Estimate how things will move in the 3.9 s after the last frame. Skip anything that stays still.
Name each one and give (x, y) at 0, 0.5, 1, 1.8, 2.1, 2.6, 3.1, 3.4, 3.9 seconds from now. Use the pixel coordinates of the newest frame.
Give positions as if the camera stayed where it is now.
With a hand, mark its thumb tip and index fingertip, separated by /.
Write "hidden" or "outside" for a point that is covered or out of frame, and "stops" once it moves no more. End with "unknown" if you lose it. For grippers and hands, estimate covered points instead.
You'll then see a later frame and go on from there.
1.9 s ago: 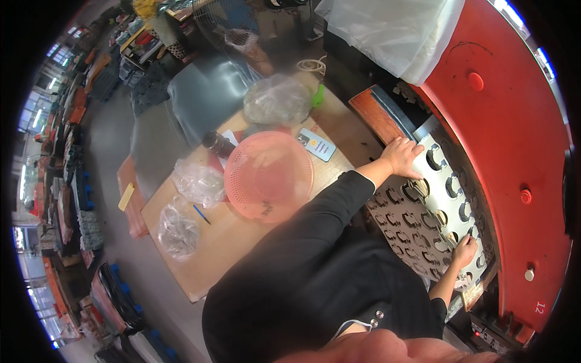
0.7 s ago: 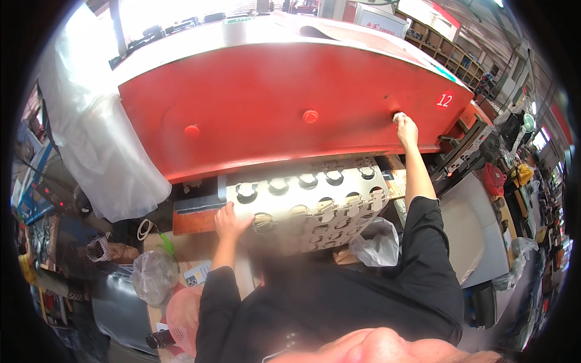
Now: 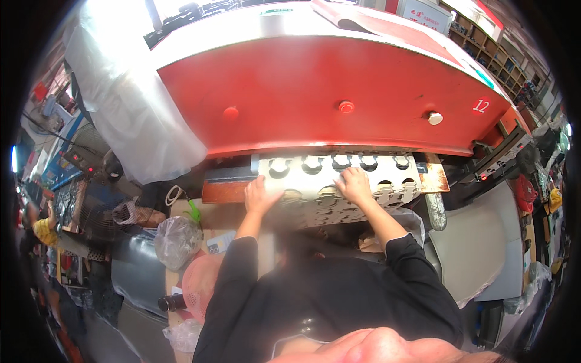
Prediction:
beige sheet with cut-out holes: (334, 181) (333, 188) (330, 233) stops
sliding press tray with cutting board: (325, 172) (319, 178) (310, 206) (317, 213) stops
black oval cutting die: hidden hidden (313, 181) (322, 197) (333, 192) (352, 184) (334, 192) (346, 183) (343, 184)
beige cut-out piece: hidden hidden hidden hidden (316, 195) (345, 175) (321, 192) (295, 176) (259, 182)
left hand: (281, 193)/(262, 176) (282, 208)/(261, 191) (288, 213)/(274, 193) (313, 226)/(295, 190) (311, 226)/(295, 191) (310, 220)/(294, 190) (319, 177)/(322, 184) (290, 172)/(292, 176) (250, 181)/(254, 185)
right hand: (339, 180)/(346, 175) (333, 200)/(345, 186) (317, 188)/(333, 169) (312, 200)/(320, 168) (332, 192)/(334, 167) (361, 175)/(349, 170) (335, 193)/(337, 166) (352, 178)/(349, 163) (350, 180)/(348, 161)

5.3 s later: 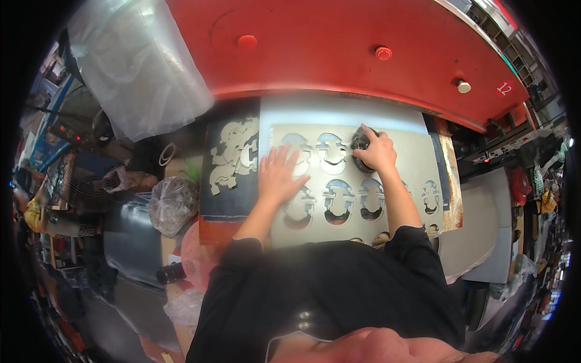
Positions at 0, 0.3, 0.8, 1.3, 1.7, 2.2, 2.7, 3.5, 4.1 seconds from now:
beige sheet with cut-out holes: (354, 191) (354, 191) (354, 191) (353, 190) (358, 182) (357, 180) (352, 178) (353, 231) (353, 231)
sliding press tray with cutting board: (330, 172) (330, 172) (330, 172) (345, 179) (365, 204) (365, 204) (349, 181) (338, 205) (338, 205)
black oval cutting die: (366, 150) (366, 149) (364, 146) (366, 147) hidden hidden hidden (368, 198) (373, 199)
left hand: (306, 177)/(295, 151) (305, 177)/(295, 151) (300, 175)/(289, 148) (281, 221)/(262, 211) (280, 198)/(261, 191) (282, 188)/(260, 181) (283, 192)/(259, 184) (358, 244)/(353, 207) (356, 242)/(348, 199)
right hand: (358, 153)/(364, 126) (357, 154)/(364, 126) (359, 152)/(372, 127) (368, 212)/(381, 199) (483, 161)/(477, 161) (384, 193)/(392, 182) (352, 202)/(368, 186) (355, 218)/(377, 193) (368, 211)/(383, 178)

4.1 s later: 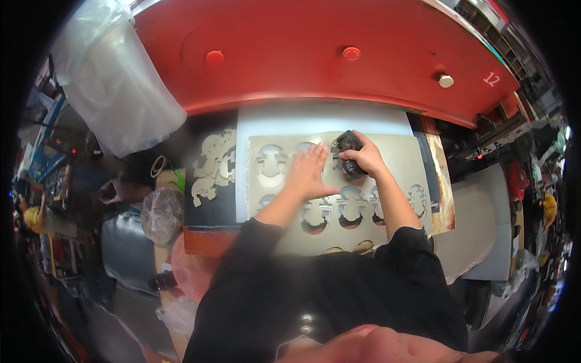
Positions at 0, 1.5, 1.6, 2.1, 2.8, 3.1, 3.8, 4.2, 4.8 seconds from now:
beige sheet with cut-out holes: (336, 200) (336, 200) (336, 200) (336, 200) (336, 200) (336, 200) (336, 200) (334, 191) (335, 186)
sliding press tray with cutting board: (320, 180) (320, 180) (320, 180) (320, 180) (320, 180) (320, 180) (320, 180) (327, 175) (333, 174)
black oval cutting die: (350, 155) (375, 147) (375, 150) (369, 160) (376, 149) stops
beige cut-out piece: hidden (366, 141) (366, 145) (351, 158) (212, 173) hidden hidden hidden hidden
left hand: (337, 191)/(324, 147) (333, 188)/(323, 148) (335, 186)/(324, 148) (348, 142)/(348, 152) (222, 169)/(215, 168) (268, 173)/(254, 156) (283, 175)/(269, 155) (299, 252)/(289, 233) (293, 237)/(296, 210)
right hand: (344, 155)/(355, 130) (381, 138)/(369, 131) (381, 143)/(370, 132) (371, 166)/(368, 134) (379, 141)/(372, 130) (373, 153)/(385, 128) (364, 154)/(378, 132) (388, 197)/(399, 177) (404, 176)/(415, 163)

